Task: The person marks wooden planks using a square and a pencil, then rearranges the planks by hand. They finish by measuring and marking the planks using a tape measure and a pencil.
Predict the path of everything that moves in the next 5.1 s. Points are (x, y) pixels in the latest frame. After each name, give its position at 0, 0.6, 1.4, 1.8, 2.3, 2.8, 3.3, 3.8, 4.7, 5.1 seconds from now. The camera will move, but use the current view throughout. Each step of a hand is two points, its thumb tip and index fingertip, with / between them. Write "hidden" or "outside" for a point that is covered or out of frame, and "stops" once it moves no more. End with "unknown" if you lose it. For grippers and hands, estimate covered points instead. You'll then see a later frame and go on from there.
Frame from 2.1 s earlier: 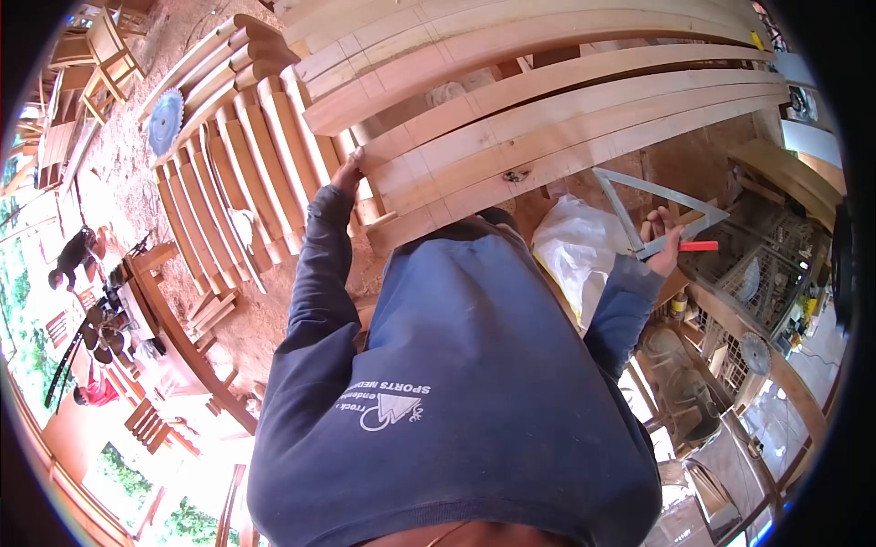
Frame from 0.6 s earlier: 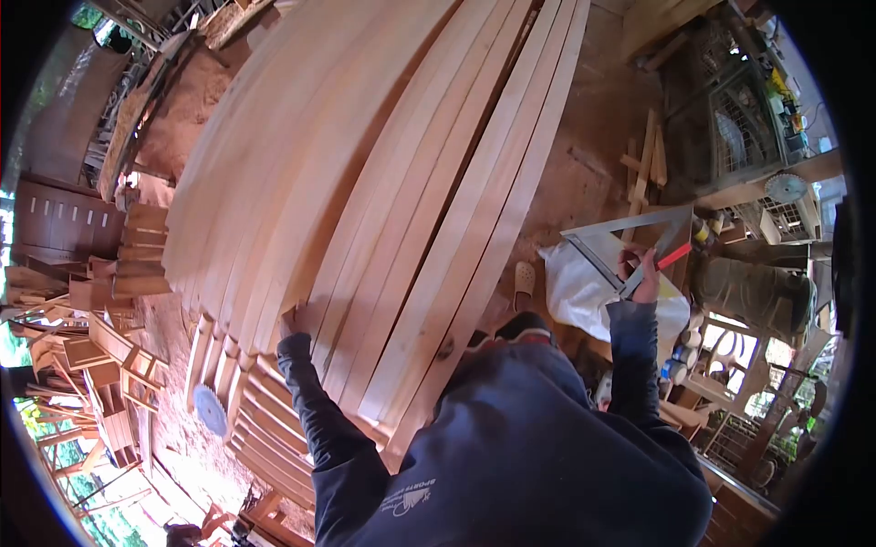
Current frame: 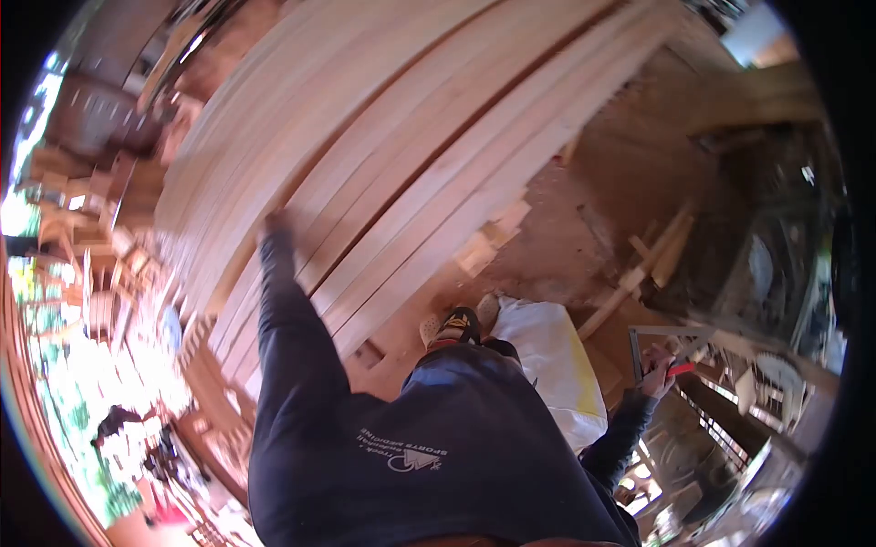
metal triangle square: (664, 350) (721, 272) (696, 15) (656, 13) stops
red pencil: (680, 369) (743, 273) (704, 12) (661, 5) outside outside outside outside outside outside
long pale wooden plank: (376, 130) (376, 130) (376, 130) outside outside outside (576, 6) (569, 10) outside outside
long pale wooden plank: (390, 144) (390, 144) (390, 144) (390, 144) (547, 22) (564, 39) (574, 49) stops
long yellowish wooden plank: (402, 155) (402, 155) (402, 155) (402, 155) (554, 34) (573, 55) (594, 65) (583, 65) stops
long pinkish wooden plank: (413, 167) (413, 167) (413, 167) (413, 167) (576, 32) (594, 52) (612, 58) (605, 59) stops
left hand: (287, 213)/(281, 214) (449, 35)/(435, 40) outside outside outside outside/(535, 1) outside outside outside outside
right hand: (670, 353)/(654, 348) (741, 257)/(728, 252) (702, 7)/(701, 7) (661, 2)/(662, 1) outside outside outside outside outside outside

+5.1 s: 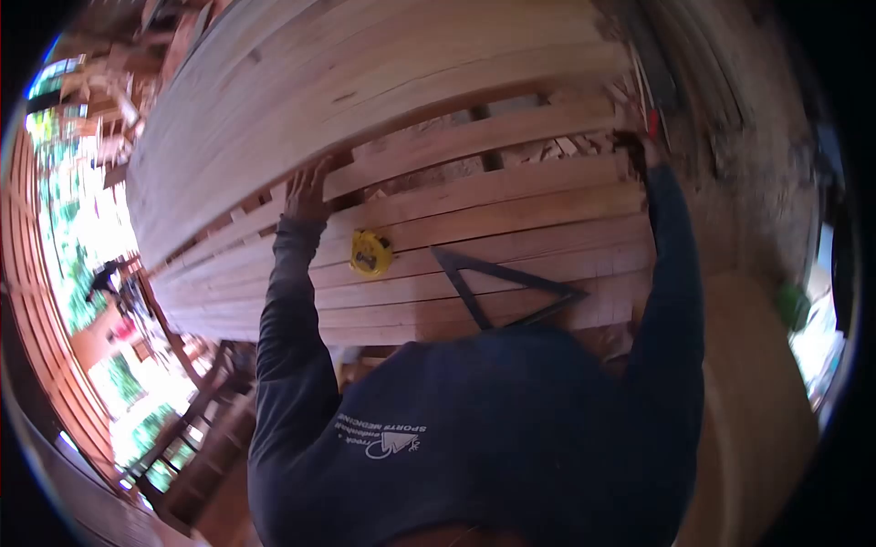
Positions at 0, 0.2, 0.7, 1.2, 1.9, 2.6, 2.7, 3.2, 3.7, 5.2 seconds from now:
red pencil: (653, 124) (645, 105) (645, 103) (645, 101) hidden hidden hidden hidden hidden (634, 211)
long pale wooden plank: (376, 164) (333, 185) (328, 187) (355, 179) (333, 188) (340, 181) (342, 184) (332, 170) (363, 165) (334, 151)
left hand: (341, 195)/(324, 159) (265, 212)/(239, 213) (243, 207)/(251, 218) (238, 191)/(248, 195) (250, 208)/(256, 223) (251, 205)/(262, 218) (250, 212)/(259, 221) (244, 206)/(252, 206) (246, 188)/(259, 181) (379, 268)/(337, 244)
right hand: (632, 121)/(617, 124) (626, 121)/(614, 130) (618, 106)/(611, 115) (628, 109)/(626, 115) (607, 91)/(604, 93) (618, 95)/(614, 92) (624, 106)/(619, 103) (607, 112)/(603, 105) (601, 100)/(594, 94) (612, 192)/(588, 200)

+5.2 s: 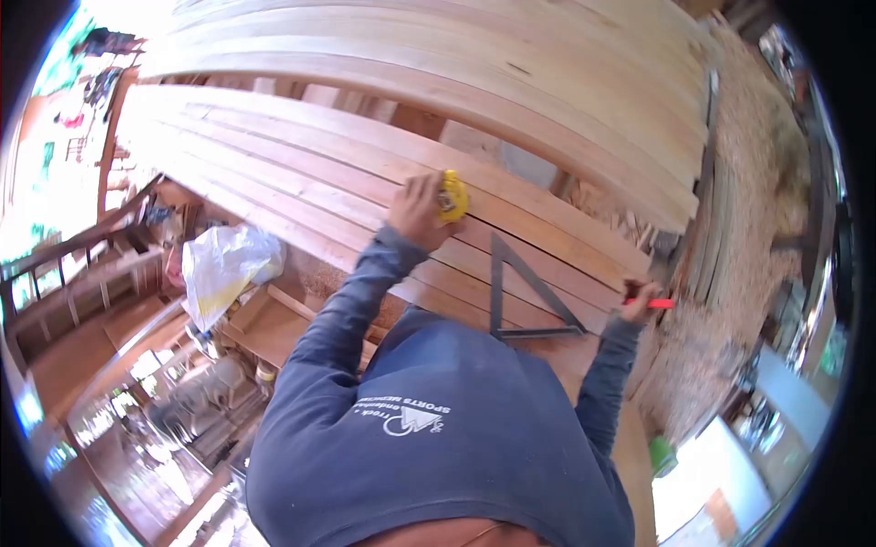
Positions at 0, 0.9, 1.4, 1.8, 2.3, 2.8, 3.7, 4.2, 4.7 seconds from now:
red pencil: (660, 304) (529, 296) (665, 370) (673, 373) (693, 305) (670, 359) (681, 373) (715, 331) (732, 357)
yellow tape measure: (449, 198) (479, 301) (631, 377) (660, 396) (688, 331) (668, 376) (694, 399) (730, 371) (737, 401)
left hand: (456, 218)/(442, 170) (481, 269)/(506, 291) (647, 368)/(634, 363) (647, 316)/(653, 312) (628, 319)/(639, 313) (659, 390)/(656, 384) (560, 376)/(538, 359) (528, 201)/(543, 197) (434, 120)/(461, 125)
right hand: (655, 283)/(632, 278) (503, 311)/(509, 290) (658, 383)/(654, 365) (675, 382)/(661, 381) (712, 320)/(685, 319) (674, 383)/(667, 360) (681, 383)/(682, 371) (713, 340)/(713, 337) (728, 362)/(729, 361)

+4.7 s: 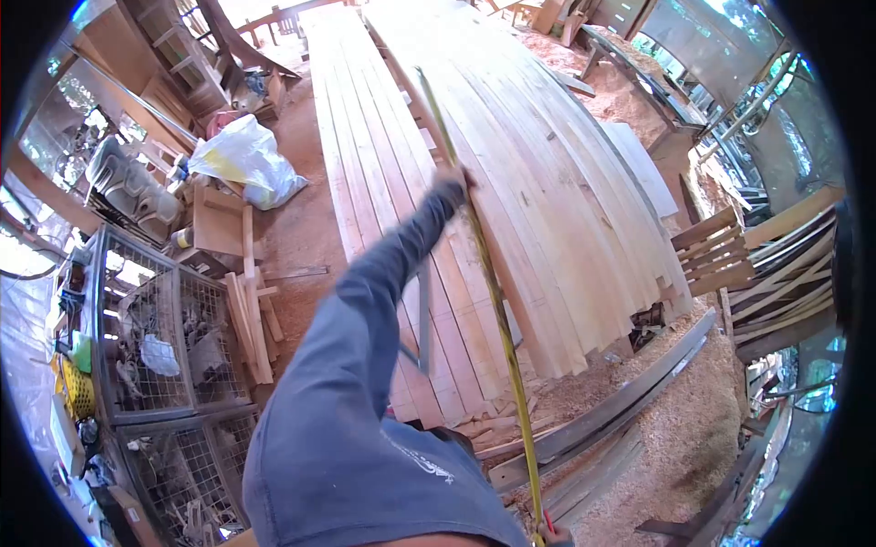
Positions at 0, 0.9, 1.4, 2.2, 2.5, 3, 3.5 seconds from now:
red pencil: (549, 522) (566, 479) (542, 286) (522, 218) (515, 211) stops
yellow tape measure: (539, 539) (546, 482) (539, 308) (519, 238) (512, 231) stops
left hand: (459, 156)/(467, 171) (432, 101)/(447, 103) (455, 127)/(461, 132) (462, 140)/(449, 131) stops
right hand: (542, 523)/(543, 528) (556, 479)/(554, 486) (535, 307)/(543, 303) (515, 232)/(523, 237) (509, 231)/(520, 231) (507, 226)/(518, 228) (504, 222)/(517, 224)

